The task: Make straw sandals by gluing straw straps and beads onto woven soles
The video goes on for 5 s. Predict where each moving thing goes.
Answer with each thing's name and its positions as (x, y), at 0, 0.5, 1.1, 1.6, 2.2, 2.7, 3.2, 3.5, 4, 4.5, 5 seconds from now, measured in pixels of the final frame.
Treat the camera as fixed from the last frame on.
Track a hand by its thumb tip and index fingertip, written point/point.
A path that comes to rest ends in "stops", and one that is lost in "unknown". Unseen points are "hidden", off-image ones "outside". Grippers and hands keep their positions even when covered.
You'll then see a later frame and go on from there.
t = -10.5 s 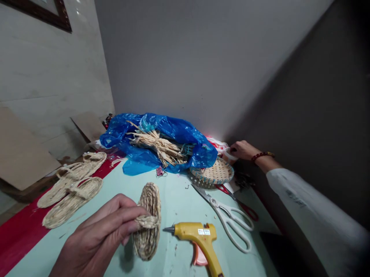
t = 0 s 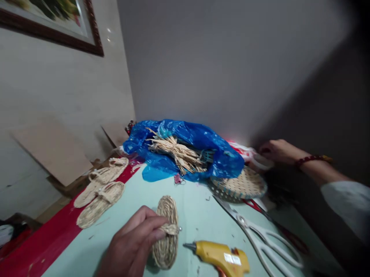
woven straw sandal: (166, 232) (181, 274) (185, 275) (185, 274) (183, 269) outside outside outside outside outside outside
left hand: (162, 227)/(174, 231) (191, 268)/(193, 252) outside/(198, 274) outside outside/(197, 271) (176, 276)/(191, 271) outside outside outside (181, 276)/outside outside
right hand: (259, 139)/(256, 145) (269, 228)/(261, 225) outside outside outside (246, 273)/(234, 265) outside/(200, 274) (216, 272)/(204, 265) outside/(209, 272) outside/(215, 258) outside

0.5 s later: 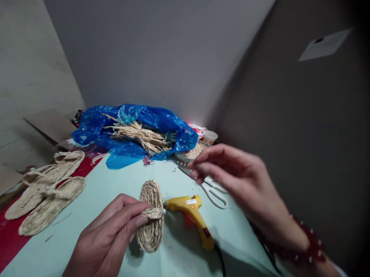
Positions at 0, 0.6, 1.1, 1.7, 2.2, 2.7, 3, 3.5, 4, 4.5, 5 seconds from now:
woven straw sandal: (150, 216) (154, 216) (153, 215) (152, 214) (156, 226) (161, 241) (162, 235) (157, 243) (154, 239) (151, 231) (151, 229)
pearl bead: hidden hidden hidden hidden (156, 220) (170, 241) (175, 237) (178, 245) (172, 232) hidden hidden
left hand: (157, 208)/(160, 201) (147, 223)/(163, 211) (149, 221)/(166, 212) (146, 222)/(163, 211) (147, 221)/(159, 213) (155, 237)/(169, 223) (155, 230)/(165, 214) (153, 224)/(162, 217) (151, 219)/(159, 215) (150, 220)/(159, 216) (149, 217)/(158, 215)
right hand: (201, 162)/(197, 162) (165, 230)/(166, 225) (168, 223)/(167, 227) (170, 217)/(164, 229) (190, 194)/(184, 193) (174, 209)/(165, 212) (176, 206)/(169, 207) (178, 209)/(171, 208) (181, 207)/(174, 197) (173, 232)/(168, 218) (187, 227)/(183, 205)

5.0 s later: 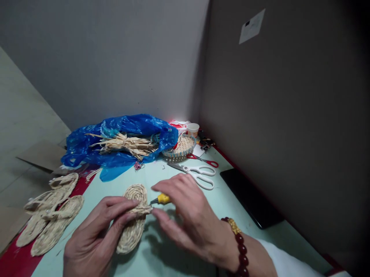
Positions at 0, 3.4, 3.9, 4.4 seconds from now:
woven straw sandal: (133, 219) (122, 221) stops
yellow hot glue gun: (165, 199) hidden (187, 219) (189, 220)
left hand: (131, 210)/(137, 206) (122, 212)/(127, 212) stops

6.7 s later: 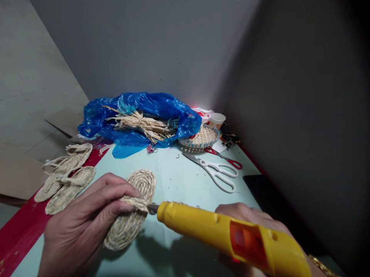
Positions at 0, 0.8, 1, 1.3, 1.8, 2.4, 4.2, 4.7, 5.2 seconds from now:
woven straw sandal: (131, 210) (133, 209) (133, 209) (131, 212) (118, 206) (135, 231) hidden hidden hidden
yellow hot glue gun: (223, 232) (218, 232) (216, 230) (218, 187) (200, 188) (188, 182) stops
pearl bead: hidden hidden hidden (151, 209) (138, 198) (160, 228) hidden hidden hidden
left hand: (129, 196)/(136, 198) (130, 195)/(135, 198) (128, 197)/(133, 198) (126, 193)/(127, 194) (110, 186)/(113, 179) (132, 208)/(134, 212) unknown
right hand: (219, 244)/(214, 242) (218, 253)/(220, 250) (224, 238)/(219, 237) (224, 209)/(211, 221) (200, 191)/(196, 210) (184, 229)/(180, 202) (236, 107)/(237, 106) (203, 111)/(204, 109) (207, 115)/(208, 119)

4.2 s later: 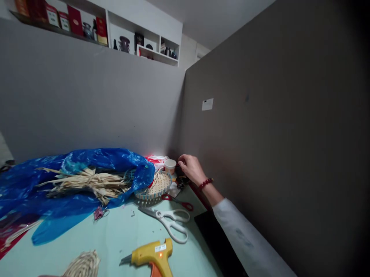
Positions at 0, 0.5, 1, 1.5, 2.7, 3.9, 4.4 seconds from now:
right hand: (175, 160)/(176, 159) (158, 160)/(159, 158) (163, 162)/(164, 164) (162, 155)/(163, 155) outside outside outside/(118, 266)

